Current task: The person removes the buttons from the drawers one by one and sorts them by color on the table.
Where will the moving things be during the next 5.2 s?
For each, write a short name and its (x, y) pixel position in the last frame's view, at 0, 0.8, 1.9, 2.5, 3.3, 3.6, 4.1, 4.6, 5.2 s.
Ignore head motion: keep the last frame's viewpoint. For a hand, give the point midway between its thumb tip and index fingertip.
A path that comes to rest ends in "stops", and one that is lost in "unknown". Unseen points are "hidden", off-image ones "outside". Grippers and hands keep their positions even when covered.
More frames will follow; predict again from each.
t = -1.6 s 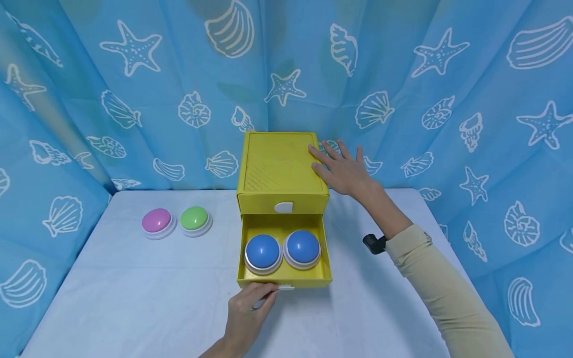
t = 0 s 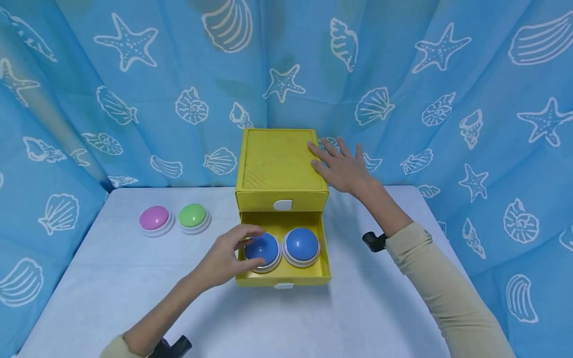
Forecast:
blue round button: (262, 252) (264, 251) (267, 239) (238, 232) (191, 240) (178, 243) (154, 251) (143, 254) (141, 253)
left hand: (272, 246) (276, 247) (275, 235) (246, 227) (201, 234) (189, 237) (168, 244) (154, 247) (153, 246)

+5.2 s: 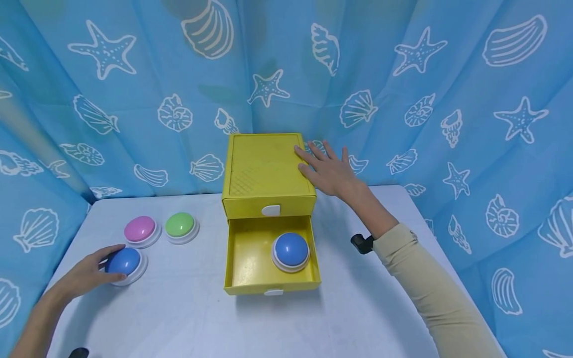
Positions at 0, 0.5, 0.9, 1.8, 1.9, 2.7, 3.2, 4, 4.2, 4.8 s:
blue round button: (291, 251) (291, 251) (291, 251) (291, 251) (291, 251) (291, 251) (291, 250) (292, 251) (292, 249) (271, 244)
left hand: (139, 257) (138, 255) (138, 253) (214, 233) (232, 237) (290, 243) (299, 244) (298, 246) (298, 246) (278, 241)

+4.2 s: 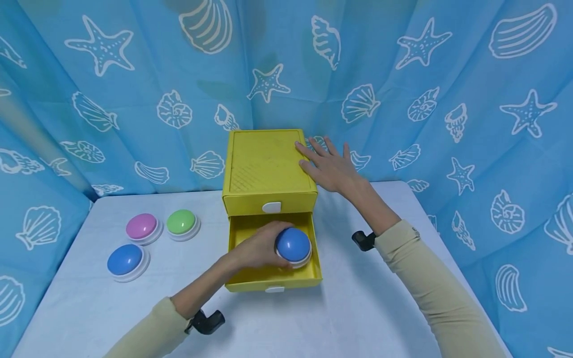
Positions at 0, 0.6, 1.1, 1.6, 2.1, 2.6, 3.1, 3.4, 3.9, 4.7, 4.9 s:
blue round button: (294, 247) (271, 242) (229, 245) (195, 255) (181, 262) (175, 259) stops
left hand: (299, 243) (279, 238) (238, 241) (206, 249) (192, 255) (185, 254) (187, 253) (185, 254) (183, 252) (182, 246) (190, 249)

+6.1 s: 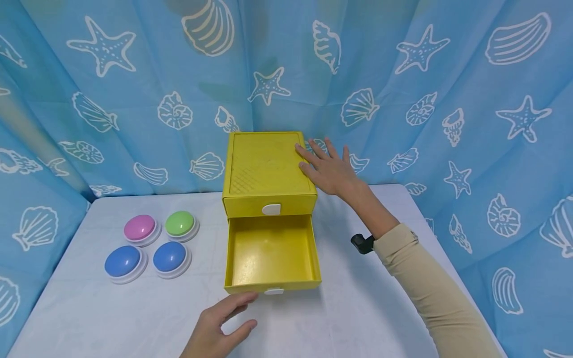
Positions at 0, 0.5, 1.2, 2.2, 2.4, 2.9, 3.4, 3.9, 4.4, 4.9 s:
yellow middle drawer: (273, 258) (273, 258) (274, 255) (273, 250) (272, 247) (272, 239) (271, 231) (271, 223) stops
left hand: (264, 302) (268, 297) (276, 291) (274, 278) (275, 271) (274, 253) (274, 237) (274, 226) (272, 228) (270, 237)

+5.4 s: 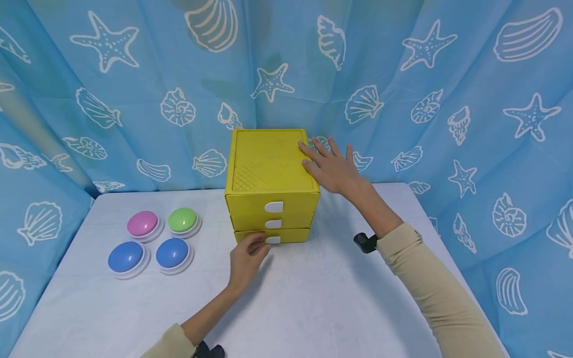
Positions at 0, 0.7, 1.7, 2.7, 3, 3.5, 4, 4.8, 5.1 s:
yellow bottom drawer: (274, 237) (274, 237) (274, 240) (274, 253) (274, 257) (274, 262) stops
left hand: (274, 238) (276, 239) (276, 241) (275, 261) (274, 267) (275, 276) (275, 283) (268, 279) (258, 258)

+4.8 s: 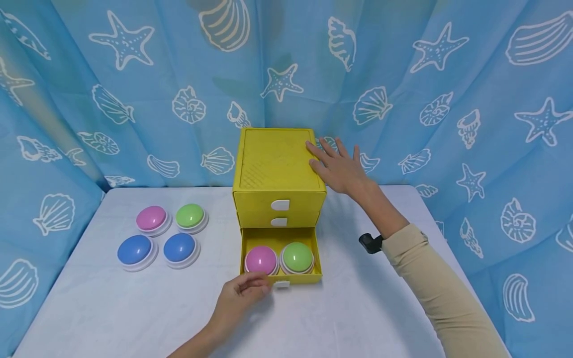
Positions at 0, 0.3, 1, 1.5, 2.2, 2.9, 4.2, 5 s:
pink round button: (261, 262) (261, 262) (261, 262) (262, 259) (263, 260) (263, 261) (244, 243) (184, 255)
left hand: (273, 277) (264, 255) (273, 253) (280, 251) (274, 260) (271, 260) (256, 244) (194, 252)

